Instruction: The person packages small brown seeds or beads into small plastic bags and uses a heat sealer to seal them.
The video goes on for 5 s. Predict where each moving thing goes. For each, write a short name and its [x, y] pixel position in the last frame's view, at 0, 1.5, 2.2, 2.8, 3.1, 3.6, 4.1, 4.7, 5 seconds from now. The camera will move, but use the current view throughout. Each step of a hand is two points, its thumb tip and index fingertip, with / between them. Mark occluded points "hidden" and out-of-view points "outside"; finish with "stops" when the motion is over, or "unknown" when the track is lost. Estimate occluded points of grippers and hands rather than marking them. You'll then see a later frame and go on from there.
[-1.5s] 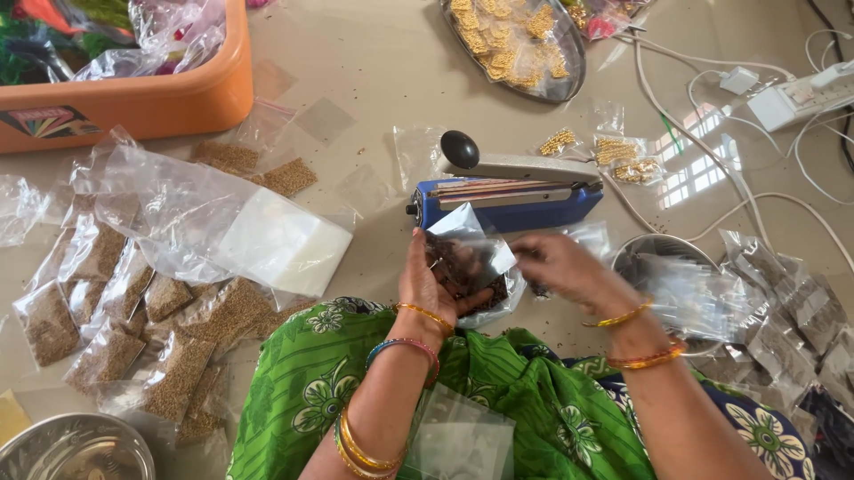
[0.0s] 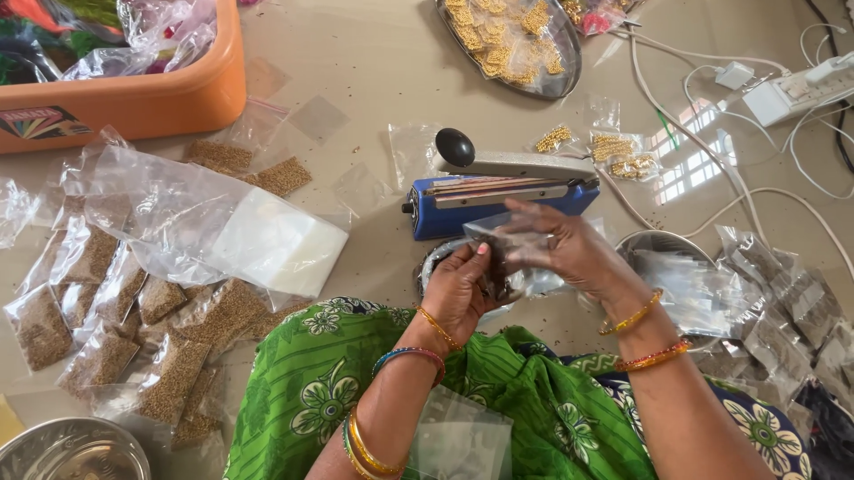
small clear plastic bag for dark seeds: [512, 249] [554, 250] [564, 242] stops
small clear plastic bag for dark seeds: hidden [453, 429] [489, 272] [488, 266] [464, 240] [424, 232] stops
left hand: [484, 246]/[498, 245] [439, 404]/[435, 392] [489, 272]/[466, 272] [480, 274]/[478, 273] [482, 220]/[452, 195] [385, 207]/[410, 218] [383, 207]/[405, 213] stops
right hand: [514, 255]/[506, 208] [571, 238]/[582, 248] [498, 289]/[506, 282] [484, 303]/[491, 292] [473, 307]/[474, 234] [484, 271]/[490, 256] [467, 303]/[481, 262] [465, 283]/[464, 268] [451, 300]/[445, 270]

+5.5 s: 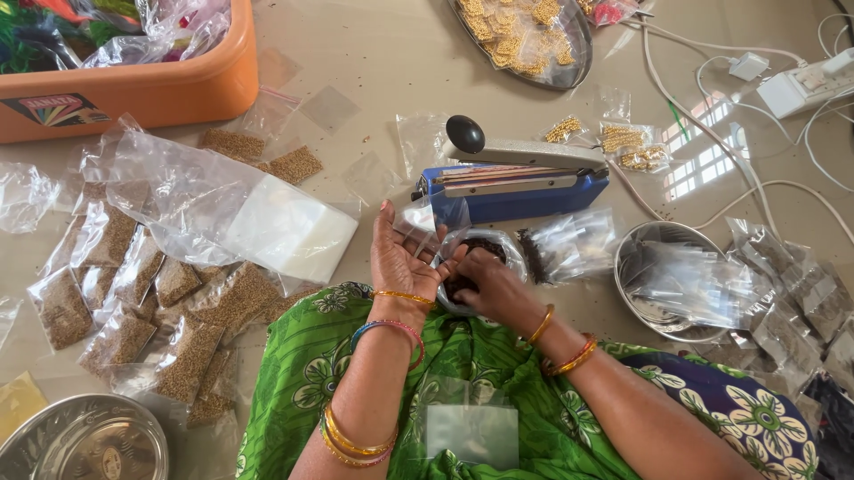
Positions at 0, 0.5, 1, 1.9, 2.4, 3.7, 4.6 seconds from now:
small clear plastic bag for dark seeds: [431, 228] [444, 238] [474, 258] [560, 241] [564, 239] [591, 230] [591, 230]
left hand: [384, 205]/[413, 208] [399, 213]/[424, 231] [438, 225]/[466, 248] [456, 234]/[462, 252] [469, 328]/[446, 330] [503, 245]/[493, 243] [489, 263]/[494, 254]
right hand: [460, 297]/[458, 272] [488, 268]/[491, 257] [490, 242]/[486, 246] [557, 222]/[549, 212] [547, 251]/[543, 224] [524, 260]/[514, 245] [494, 291]/[497, 274]

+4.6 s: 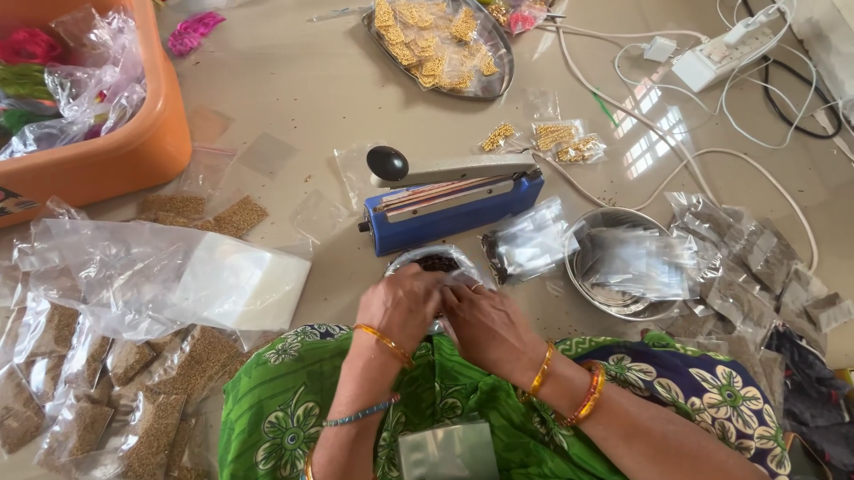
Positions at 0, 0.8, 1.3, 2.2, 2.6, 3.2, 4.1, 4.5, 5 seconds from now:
small clear plastic bag for dark seeds: [447, 291] [371, 256] [370, 254] [372, 253] [372, 252] [375, 251] [431, 279] [424, 269] [422, 268]
left hand: [435, 289]/[440, 279] [320, 242]/[356, 246] [320, 241]/[360, 242] [319, 241]/[362, 241] [317, 241]/[362, 243] [321, 242]/[364, 242] [392, 256]/[439, 271] [368, 254]/[413, 269] [367, 257]/[411, 270]
right hand: [447, 315]/[447, 298] [474, 265]/[485, 252] [464, 258]/[465, 248] [411, 321]/[411, 294] [424, 310]/[423, 283] [436, 318]/[435, 303] [444, 246]/[447, 263] [489, 200]/[478, 217] [447, 279]/[445, 273]

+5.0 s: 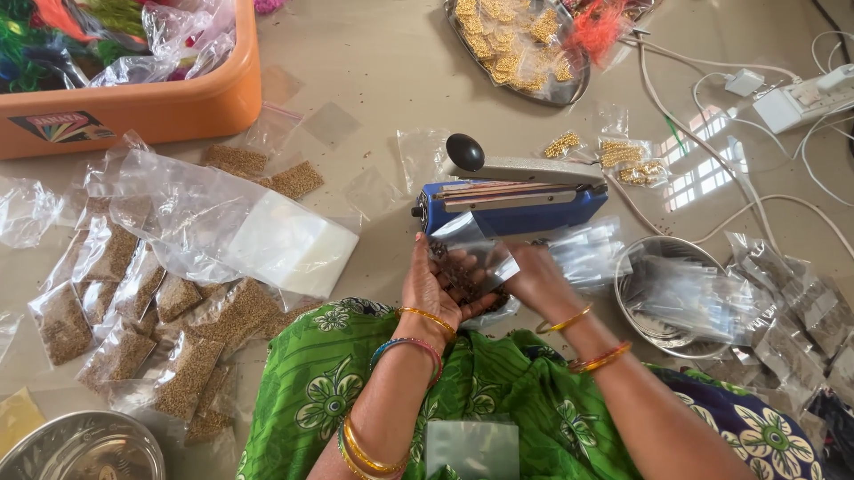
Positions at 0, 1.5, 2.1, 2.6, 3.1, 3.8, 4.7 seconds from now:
small clear plastic bag for dark seeds: [471, 255] [446, 241] [456, 248] [457, 247] [492, 252] [560, 263] [579, 250]
left hand: [419, 236]/[459, 256] [396, 232]/[435, 240] [409, 235]/[449, 244] [411, 233]/[449, 242] [456, 236]/[485, 254] [484, 418]/[456, 409] [443, 431]/[433, 434]
right hand: [490, 270]/[488, 264] [480, 283]/[483, 276] [490, 278]/[494, 264] [512, 243]/[519, 242] [503, 246]/[499, 229] [582, 245]/[583, 228] [529, 276]/[533, 272]

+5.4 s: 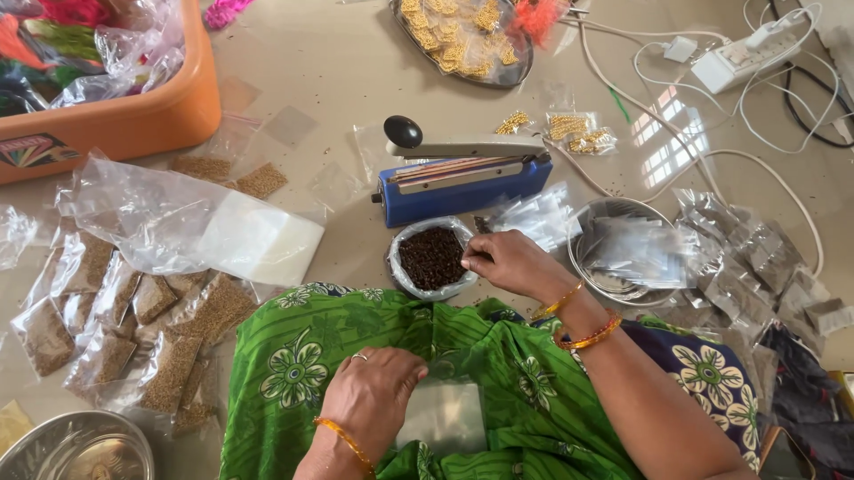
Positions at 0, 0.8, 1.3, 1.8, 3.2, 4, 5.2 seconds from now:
small clear plastic bag for dark seeds: [438, 400] [454, 254] [460, 266] [413, 235] [388, 231] [385, 228] [383, 224]
left hand: [420, 372]/[416, 370] [436, 249]/[432, 250] [458, 260]/[463, 251] [394, 204]/[400, 203] [342, 214]/[375, 218] [342, 214]/[375, 217] [334, 209]/[372, 213]
right hand: [465, 265]/[471, 262] [465, 248]/[480, 243] [454, 290]/[460, 277] [441, 251]/[440, 223] [427, 276]/[423, 247] [579, 127]/[471, 144] [577, 176]/[418, 210]

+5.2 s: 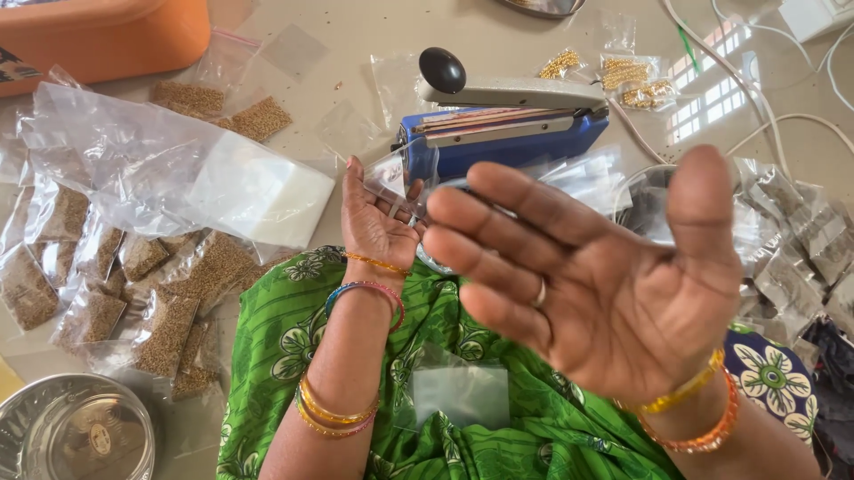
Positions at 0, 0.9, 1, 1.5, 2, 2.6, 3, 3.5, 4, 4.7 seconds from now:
small clear plastic bag for dark seeds: [402, 181] [394, 182] [394, 181] [402, 181] [409, 188] [447, 208] [468, 226] [466, 220] [466, 222] [448, 182]
left hand: [347, 160]/[389, 167] [334, 164]/[379, 166] [334, 165]/[381, 167] [342, 164]/[385, 169] [351, 166]/[387, 177] [392, 180]/[423, 200] [433, 193]/[467, 220] [437, 197]/[475, 217] [437, 199]/[478, 216] [411, 178]/[436, 189]
right hand: [712, 149]/[479, 180] [462, 226]/[461, 212] [462, 228]/[464, 210] [485, 238]/[488, 223] [474, 220]/[474, 213] [499, 195]/[493, 186] [478, 223]/[464, 223] [494, 201]/[487, 195] [496, 200]/[489, 191] [506, 195]/[506, 200]

